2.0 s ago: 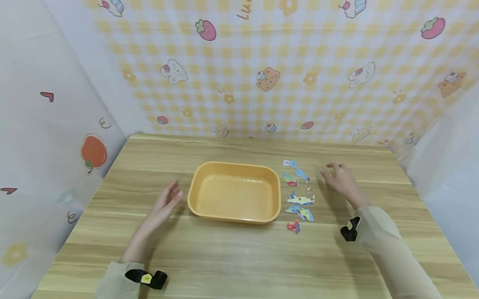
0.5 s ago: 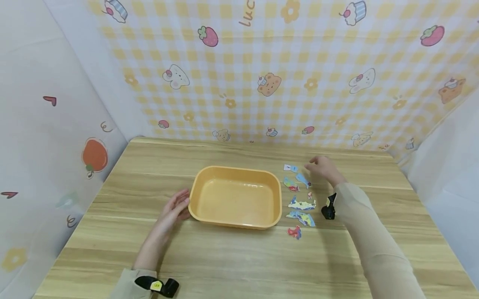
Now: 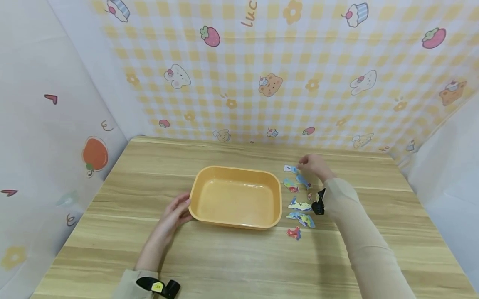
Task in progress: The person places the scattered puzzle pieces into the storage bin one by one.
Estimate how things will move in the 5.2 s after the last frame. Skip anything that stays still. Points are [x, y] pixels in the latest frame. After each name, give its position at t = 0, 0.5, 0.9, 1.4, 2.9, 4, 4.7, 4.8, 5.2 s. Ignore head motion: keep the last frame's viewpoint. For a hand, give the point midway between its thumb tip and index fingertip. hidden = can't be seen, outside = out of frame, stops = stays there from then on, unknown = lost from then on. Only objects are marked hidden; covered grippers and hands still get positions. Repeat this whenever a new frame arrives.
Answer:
right hand: [297, 166] [292, 165] [289, 169] [288, 170] [292, 170] [297, 166] [294, 164] [293, 164] [288, 163]

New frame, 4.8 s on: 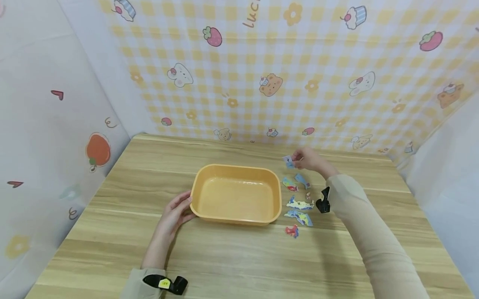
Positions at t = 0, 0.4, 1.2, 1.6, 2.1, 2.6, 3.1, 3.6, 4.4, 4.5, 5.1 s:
small white and blue puzzle piece: [289, 161] [284, 160] [276, 158] [272, 159] [267, 159] [263, 162] [255, 164] [243, 168] [227, 177] [225, 178] [217, 183]
right hand: [292, 163] [288, 162] [279, 159] [274, 159] [270, 160] [265, 161] [255, 164] [243, 166] [225, 174] [223, 176] [218, 180]

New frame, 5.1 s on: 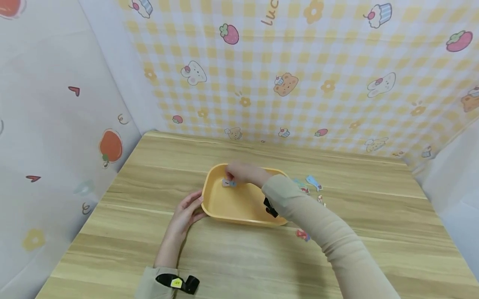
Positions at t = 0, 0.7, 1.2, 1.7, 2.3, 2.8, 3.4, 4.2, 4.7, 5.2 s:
blue puzzle piece with red dot: [314, 182] [314, 182] [314, 182] [314, 182] [314, 182] [314, 181] [313, 181] [314, 183] [317, 191] [316, 190]
right hand: [230, 180] [229, 179] [251, 166] [281, 166] [310, 177] [315, 185] [312, 186] [317, 186] [320, 192] [319, 190]

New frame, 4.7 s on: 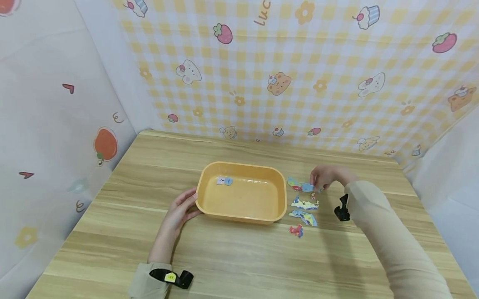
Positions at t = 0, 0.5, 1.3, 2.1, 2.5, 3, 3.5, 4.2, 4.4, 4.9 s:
blue puzzle piece with red dot: [308, 188] [307, 187] [293, 185] [266, 186] [254, 183] [246, 182] stops
right hand: [312, 190] [311, 187] [297, 184] [269, 185] [257, 184] [249, 183] [245, 184] [241, 183] [243, 181] [258, 169]

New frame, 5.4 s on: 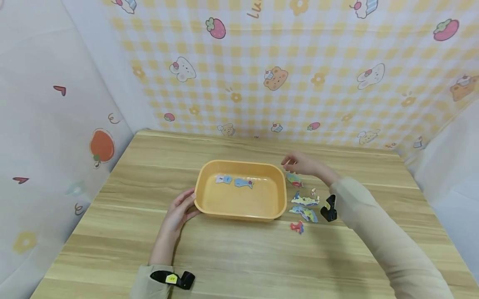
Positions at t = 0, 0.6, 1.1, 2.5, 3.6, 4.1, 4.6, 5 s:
green and red puzzle piece: [294, 179] [294, 179] [295, 179] [299, 181] [311, 199] [303, 200] [292, 194] [282, 188]
right hand: [281, 166] [299, 177] [296, 183] [301, 180] [312, 195] [305, 195] [294, 191] [286, 186]

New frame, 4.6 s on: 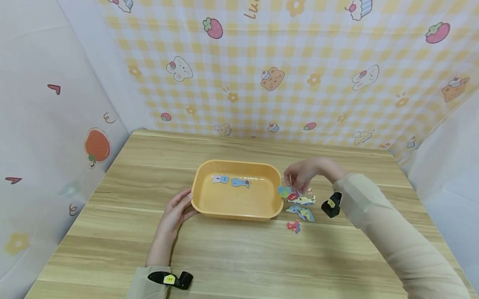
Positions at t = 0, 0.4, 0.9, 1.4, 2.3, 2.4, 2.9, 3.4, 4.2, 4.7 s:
green and red puzzle piece: [288, 194] [279, 188] [268, 184] [262, 186] stops
right hand: [291, 190] [283, 185] [271, 183] [263, 184] [262, 188] [262, 188] [261, 179] [270, 166] [295, 179] [304, 194]

